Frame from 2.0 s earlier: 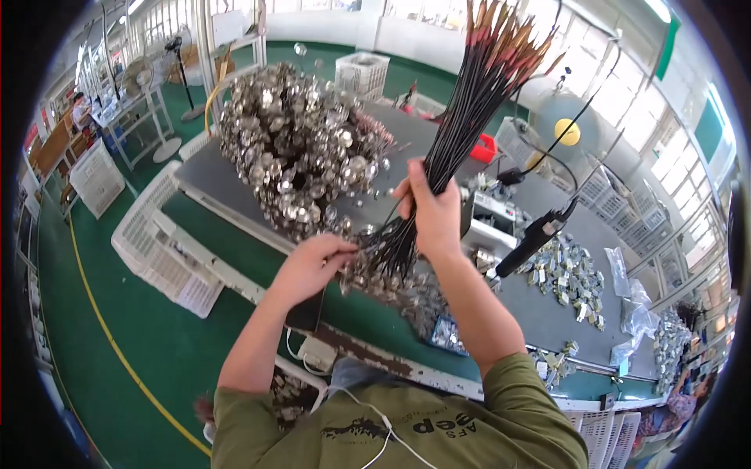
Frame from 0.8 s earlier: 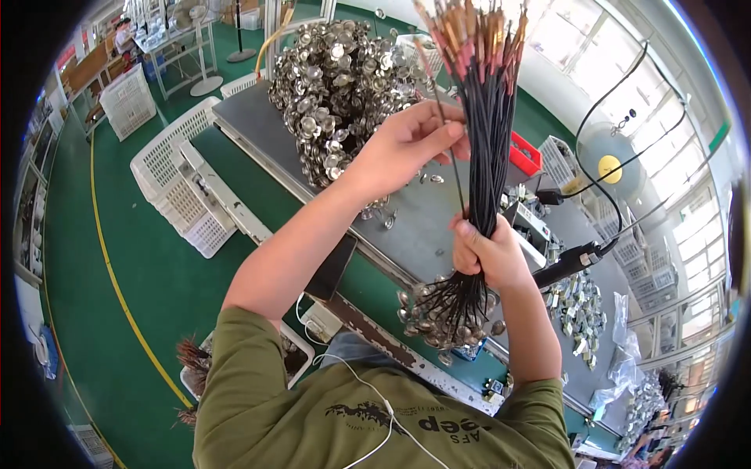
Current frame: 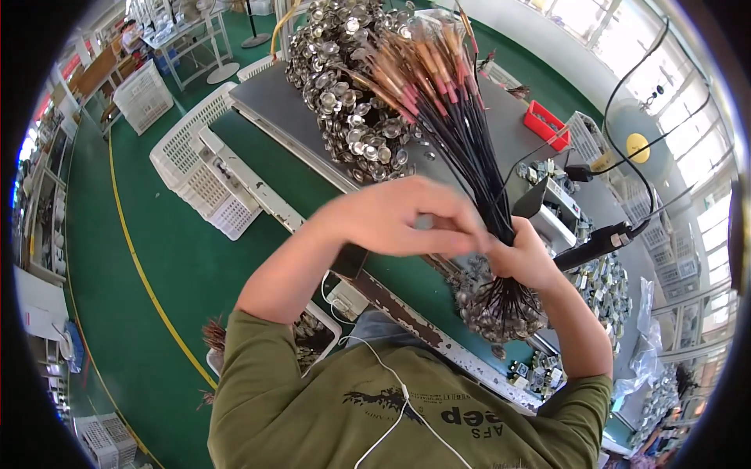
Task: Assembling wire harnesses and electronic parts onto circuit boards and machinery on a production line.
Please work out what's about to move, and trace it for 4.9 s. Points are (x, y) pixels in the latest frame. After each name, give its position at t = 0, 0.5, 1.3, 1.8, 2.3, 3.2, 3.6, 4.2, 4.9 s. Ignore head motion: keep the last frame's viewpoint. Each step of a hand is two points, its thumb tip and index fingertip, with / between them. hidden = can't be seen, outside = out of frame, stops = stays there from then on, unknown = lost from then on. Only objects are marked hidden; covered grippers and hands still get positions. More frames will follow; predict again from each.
bundle of black wires with metal caps: (495, 217) (515, 205) (495, 239) (504, 282) (438, 229) (436, 218) (443, 264) stops
small coil spring: hidden hidden hidden hidden hidden hidden (535, 310) (518, 265) (498, 256)
left hand: (463, 240)/(475, 238) (459, 114)/(490, 127) (450, 214)/(451, 196) (470, 293)/(486, 239) (427, 248)/(419, 251) (403, 240)/(390, 223) (435, 237)/(430, 226) (516, 264)/(520, 257) (496, 257)/(499, 248)
right hand: (474, 235)/(488, 246) (511, 231)/(515, 254) (498, 254)/(514, 243) (518, 205)/(507, 178) (455, 242)/(454, 227) (534, 314)/(537, 304) (533, 312)/(533, 299) (518, 270)/(520, 256) (495, 275)/(499, 268)

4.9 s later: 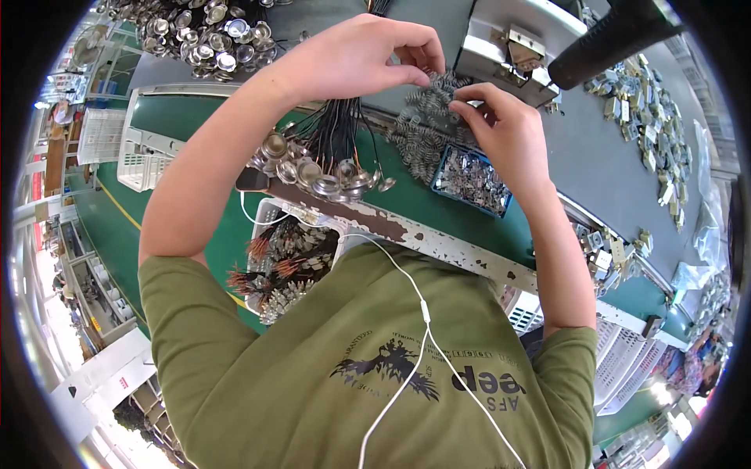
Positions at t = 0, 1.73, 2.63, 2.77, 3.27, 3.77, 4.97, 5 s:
left hand: (426, 80)/(433, 64) (433, 104)/(456, 94) (348, 101)/(346, 95) (348, 81)/(346, 74) (408, 113)/(424, 101) (391, 139)/(408, 143) (370, 117)/(381, 109) (367, 113)/(379, 106)
right hand: (458, 110)/(462, 97) (454, 102)/(451, 83) (442, 173)/(422, 147) (411, 194)/(392, 169) (449, 186)/(441, 165) (486, 167)/(486, 154) (455, 155)/(450, 149) (451, 161)/(446, 154)

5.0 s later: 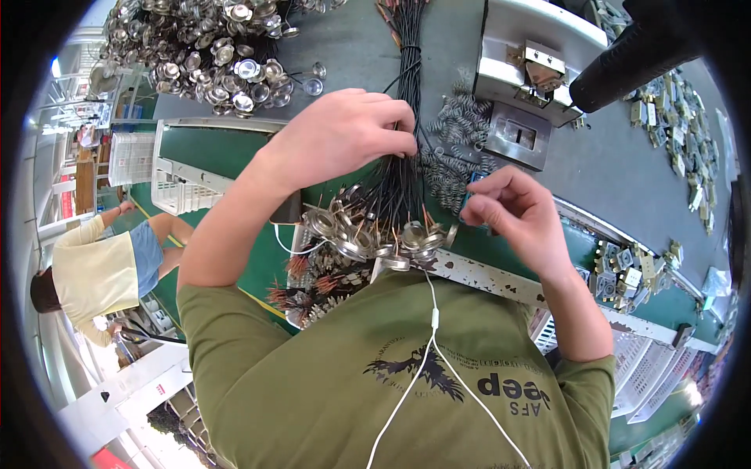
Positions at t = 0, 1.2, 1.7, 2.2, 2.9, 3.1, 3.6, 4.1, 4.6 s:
small metal switch block with brass terminals: hidden hidden hidden hidden (585, 148) (564, 147) (523, 135) stops
small coil spring: hidden hidden hidden hidden (455, 112) (432, 94) (389, 81) (409, 95) (500, 117)
left hand: (392, 150)/(403, 142) (114, 208)/(119, 187) unknown

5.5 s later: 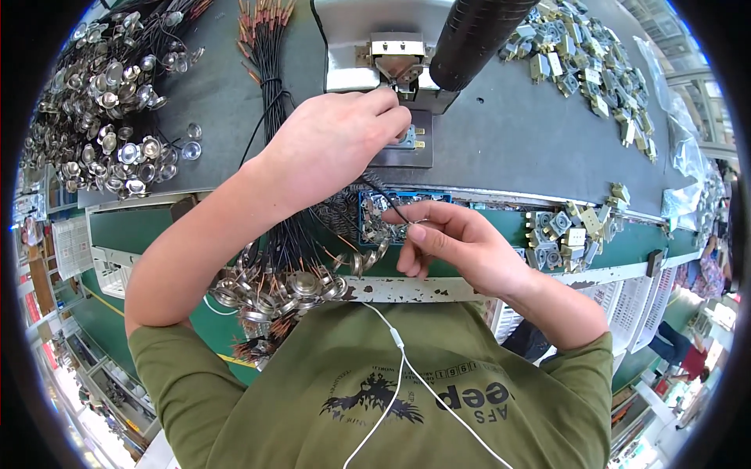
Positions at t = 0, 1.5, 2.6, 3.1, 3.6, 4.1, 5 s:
black electric screwdriver: (479, 33) (479, 33) (479, 33) (479, 33) (479, 33) (479, 33) (497, 22)
single black wire with round metal cap: (417, 232) (449, 174) (410, 159) (396, 157) (396, 179) (393, 195) (400, 135)
left hand: (377, 142)/(386, 131) (369, 176)/(375, 168) (346, 178)/(350, 168) (332, 167)/(345, 158) (370, 187)/(350, 161) (367, 217)/(380, 181) (386, 150)/(391, 125)
right hand: (411, 230)/(385, 218) (441, 186)/(436, 148) (439, 184)/(413, 161) (419, 173)/(406, 149) (409, 178)/(385, 148) (439, 186)/(420, 154) unknown

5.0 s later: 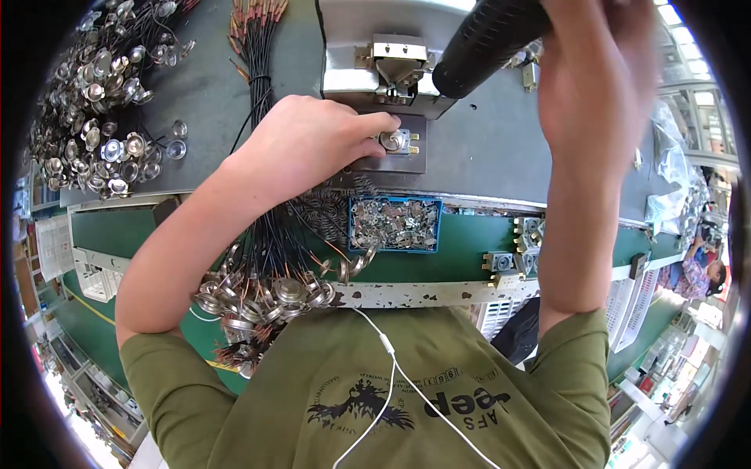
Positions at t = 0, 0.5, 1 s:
black electric screwdriver: (499, 33) (593, 65) (567, 22)

